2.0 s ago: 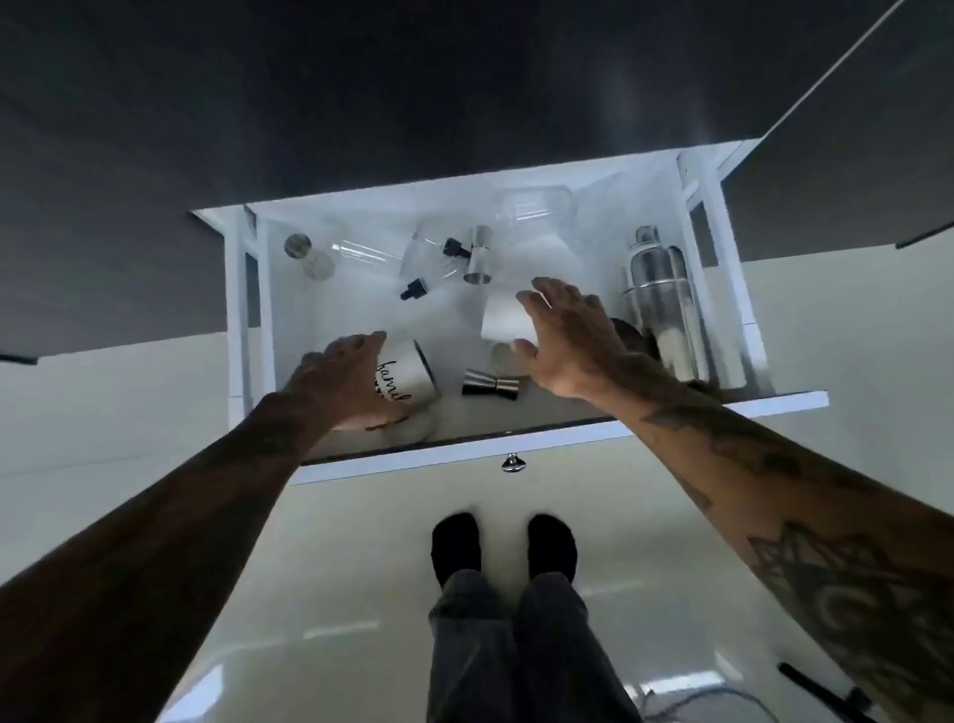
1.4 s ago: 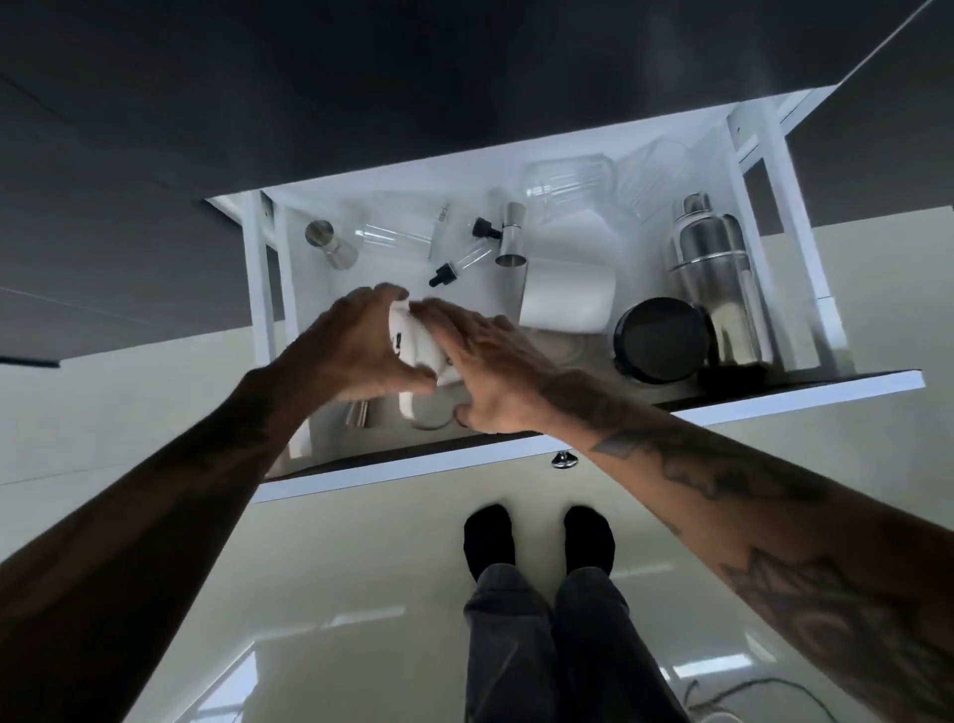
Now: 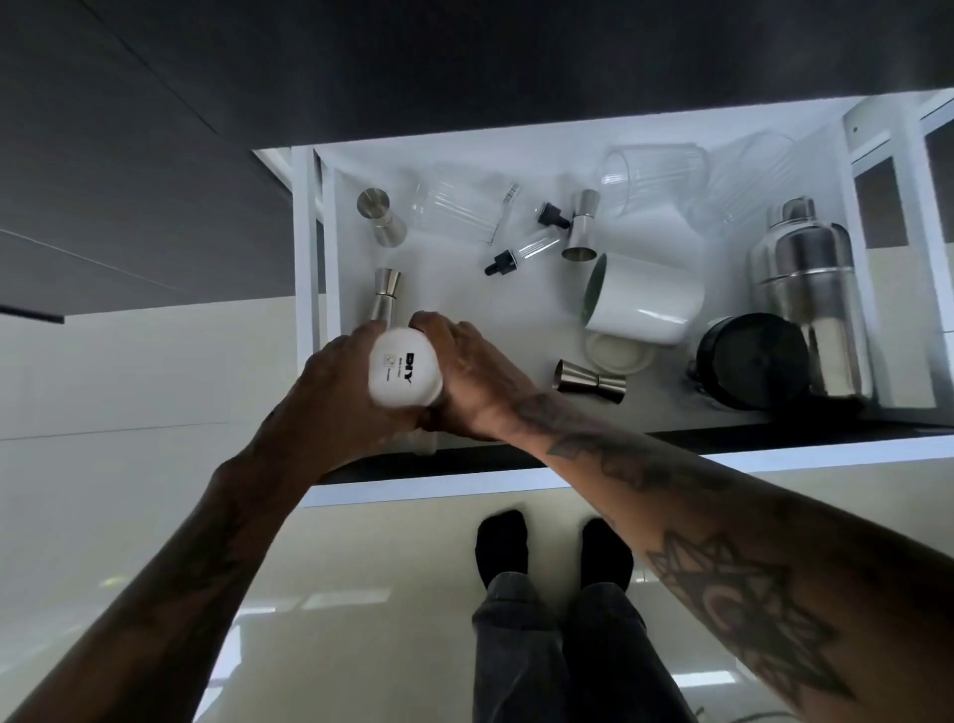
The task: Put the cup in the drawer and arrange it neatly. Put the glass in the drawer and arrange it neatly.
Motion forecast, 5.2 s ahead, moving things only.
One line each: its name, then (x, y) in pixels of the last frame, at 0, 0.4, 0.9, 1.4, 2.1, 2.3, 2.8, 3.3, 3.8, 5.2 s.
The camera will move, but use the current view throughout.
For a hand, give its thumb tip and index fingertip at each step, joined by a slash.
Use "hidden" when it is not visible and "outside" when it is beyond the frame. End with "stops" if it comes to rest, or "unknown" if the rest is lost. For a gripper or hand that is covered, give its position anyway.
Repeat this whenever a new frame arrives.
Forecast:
white mug with green interior: (642, 300) (642, 300) (661, 304) (571, 279) (484, 368) stops
black cup: (750, 362) (750, 362) (750, 362) (750, 362) (750, 362) (750, 362) (759, 361) (606, 357) (576, 396) (575, 398)
ribbed clear glass: (458, 209) (458, 209) (458, 209) (458, 209) (458, 209) (458, 209) (458, 209) (458, 209) (458, 209) (484, 221)
ribbed clear glass: (653, 176) (653, 176) (653, 176) (653, 176) (653, 176) (653, 176) (653, 176) (653, 176) (653, 176) (632, 261)
steel jigger: (590, 382) (590, 382) (590, 382) (590, 382) (590, 382) (590, 382) (670, 290) (672, 239) stops
left hand: (445, 423)/(396, 337) (441, 383)/(397, 298) (653, 342)/(656, 277) (573, 356)/(568, 229) (475, 418)/(475, 309) (522, 354)/(533, 274) (655, 286)/(661, 274) (587, 347)/(570, 324) (505, 353)/(466, 318) (526, 273)/(473, 181)
right hand: (412, 424)/(417, 335) (691, 298)/(689, 244) (820, 313)/(812, 293) (605, 262)/(570, 261) (517, 353)/(512, 373) (704, 321)/(689, 301) (741, 415)/(747, 300) (595, 413)/(606, 311) (574, 421)/(574, 341) (643, 301)/(648, 217)

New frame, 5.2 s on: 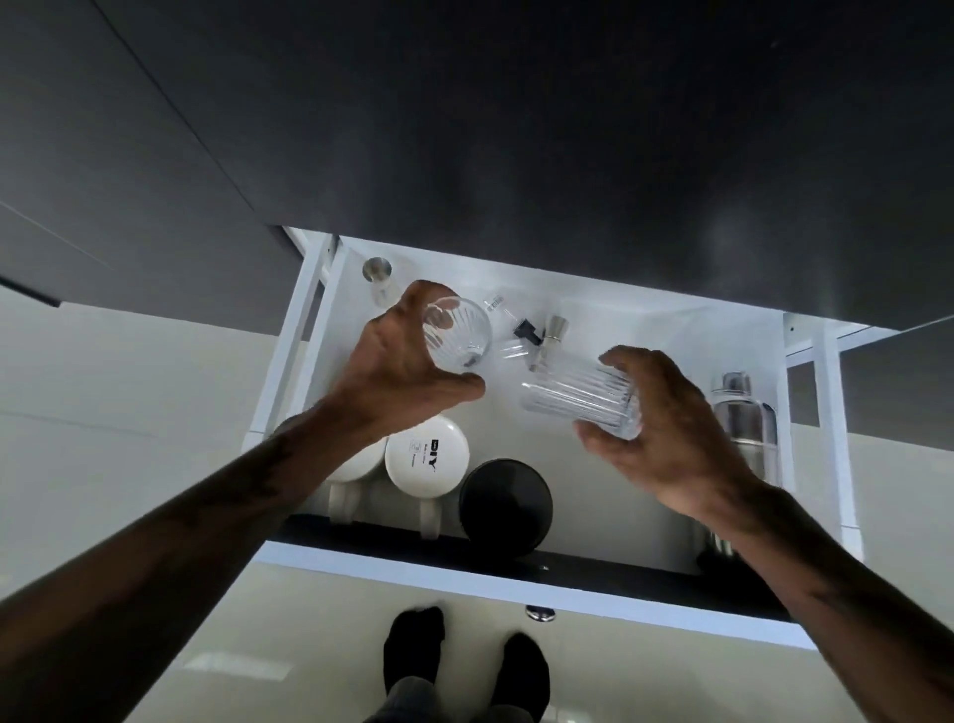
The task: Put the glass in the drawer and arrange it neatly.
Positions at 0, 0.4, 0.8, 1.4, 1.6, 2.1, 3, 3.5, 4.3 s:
ribbed clear glass: (455, 332) (396, 367) (395, 369) (346, 305) (353, 292) (363, 334) (382, 371) stops
ribbed clear glass: (581, 394) (457, 361) (439, 376) (448, 381) stops
steel jigger: (358, 368) (358, 368) (358, 368) (358, 368) (358, 368) (358, 368) (401, 402) (451, 440) (601, 495)
left hand: (479, 385)/(453, 298) (406, 418)/(396, 335) (405, 418)/(387, 339) (322, 298)/(336, 308) (307, 302)/(369, 305) (313, 325)/(342, 291) (337, 346)/(358, 307) (450, 463)/(400, 380) (466, 411)/(450, 361)
right hand: (579, 434)/(598, 362) (448, 388)/(439, 325) (440, 404)/(420, 346) (404, 301)/(432, 323) (370, 291)/(374, 261) (366, 375)/(368, 314) (401, 395)/(373, 315) (392, 444)/(422, 370) (589, 517)/(600, 482)

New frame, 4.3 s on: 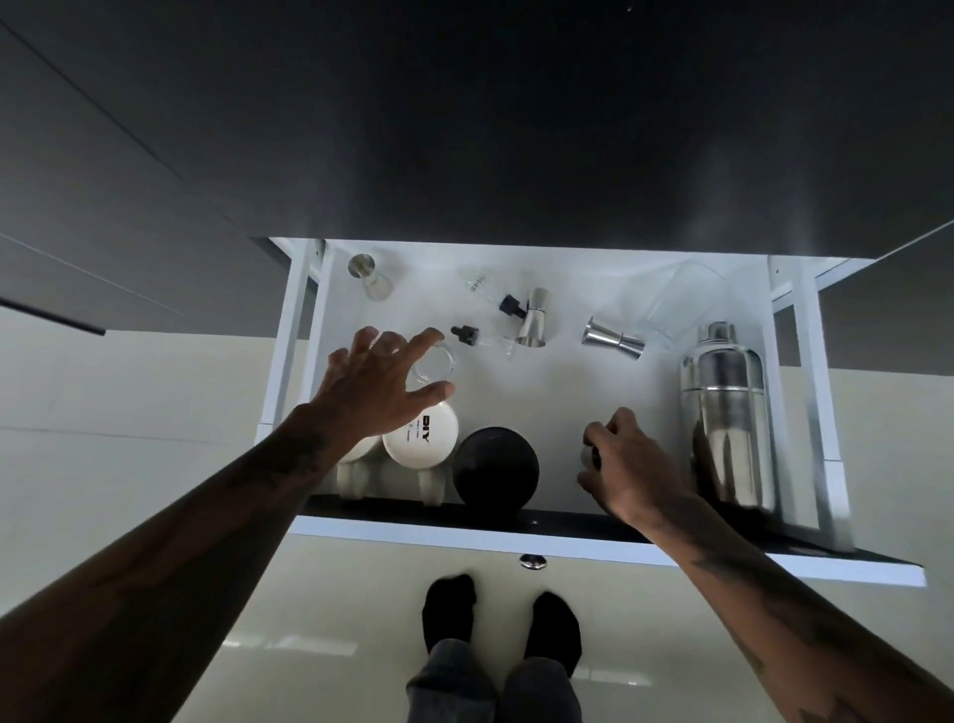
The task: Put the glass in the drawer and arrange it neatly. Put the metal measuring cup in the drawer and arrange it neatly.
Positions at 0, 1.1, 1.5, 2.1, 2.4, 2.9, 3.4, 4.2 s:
ribbed clear glass: (686, 301) (662, 304) (653, 305) (398, 302) stops
steel jigger: (613, 338) (613, 338) (613, 338) (613, 338) (613, 338) (613, 338) (613, 338) (636, 289)
steel jigger: (593, 455) (603, 458) (603, 458) (603, 458) (603, 458) (603, 458) (630, 478) (620, 504)
steel jigger: (368, 274) (368, 274) (368, 274) (350, 284) (339, 290) (319, 301) (594, 485) (585, 492)
left hand: (449, 387)/(434, 344) (449, 424)/(455, 406) (345, 371)/(349, 338) (340, 293)/(355, 264) (352, 295)/(373, 254) (310, 322)/(311, 294) (599, 467)/(598, 449) (555, 318)/(540, 299)
right hand: (580, 475)/(590, 442) (676, 352)/(643, 304) (666, 336)/(652, 280) (399, 330)/(404, 281) (409, 333)/(391, 283) (592, 451)/(581, 406) (631, 506)/(617, 458) (654, 329)/(649, 284)

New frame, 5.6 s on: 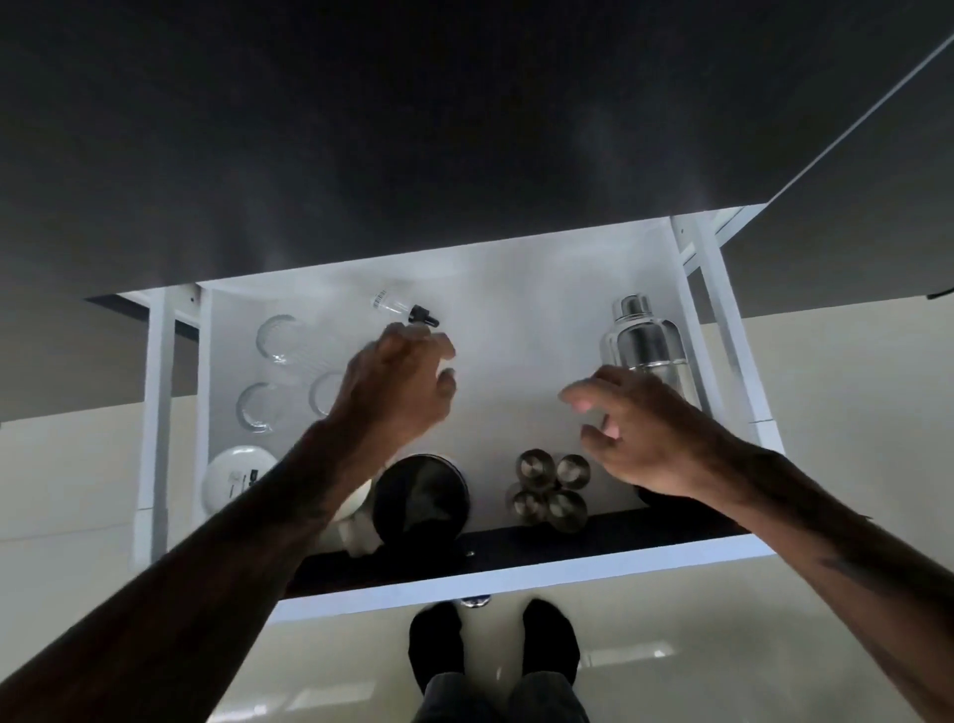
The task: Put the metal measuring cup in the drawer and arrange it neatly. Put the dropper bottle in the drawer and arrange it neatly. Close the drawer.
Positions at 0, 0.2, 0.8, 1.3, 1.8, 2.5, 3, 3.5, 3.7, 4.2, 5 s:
clear dropper bottle with black cap: hidden hidden (423, 339) (574, 384) (620, 385) (643, 427) (706, 403) (752, 446) (735, 458) (650, 488) (634, 494)
clear dropper bottle with black cap: (405, 310) (405, 310) (504, 323) (613, 500) (649, 474) (649, 474) (649, 474) (642, 481) (646, 484) (636, 496) (583, 514)
left hand: (453, 368)/(454, 341) (407, 366)/(424, 334) (448, 352)/(420, 325) (571, 385)/(576, 359) (610, 391)/(646, 376) (626, 405)/(624, 426) (596, 375)/(590, 386) (622, 460)/(610, 442) (628, 465)/(616, 449) (586, 486)/(608, 476) (584, 508)/(586, 498)
right hand: (580, 426)/(556, 390) (465, 334)/(459, 303) (526, 328)/(522, 329) (636, 487)/(628, 476) (637, 377)/(614, 359) (668, 436)/(661, 405) (741, 431)/(733, 396) (779, 466)/(775, 434) (763, 475)/(757, 449) (647, 491)/(620, 466) (623, 500)/(628, 503)

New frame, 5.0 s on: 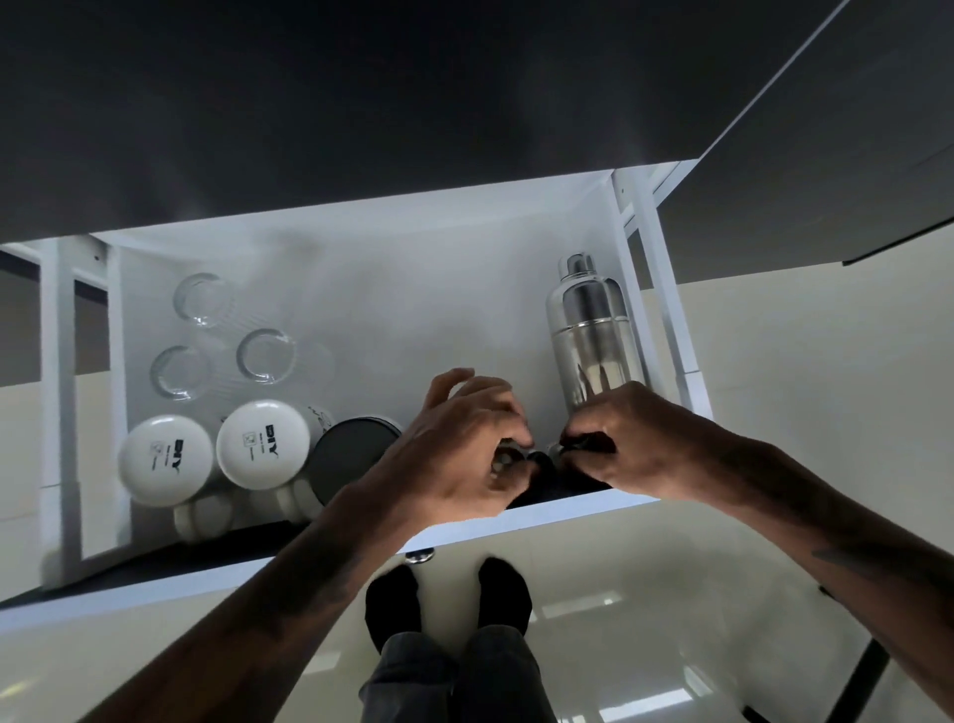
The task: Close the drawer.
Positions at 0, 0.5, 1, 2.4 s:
clear dropper bottle with black cap: (574, 446) (531, 474) hidden hidden
white drawer with dark front: (380, 373) (392, 372) (388, 366) (384, 261)
left hand: (524, 460)/(528, 451) (237, 658)/(171, 573) (241, 652)/(172, 560) (206, 310)/(156, 236)
right hand: (563, 452)/(568, 455) (483, 584)/(533, 493) (493, 575)/(532, 480) (431, 230)/(422, 196)

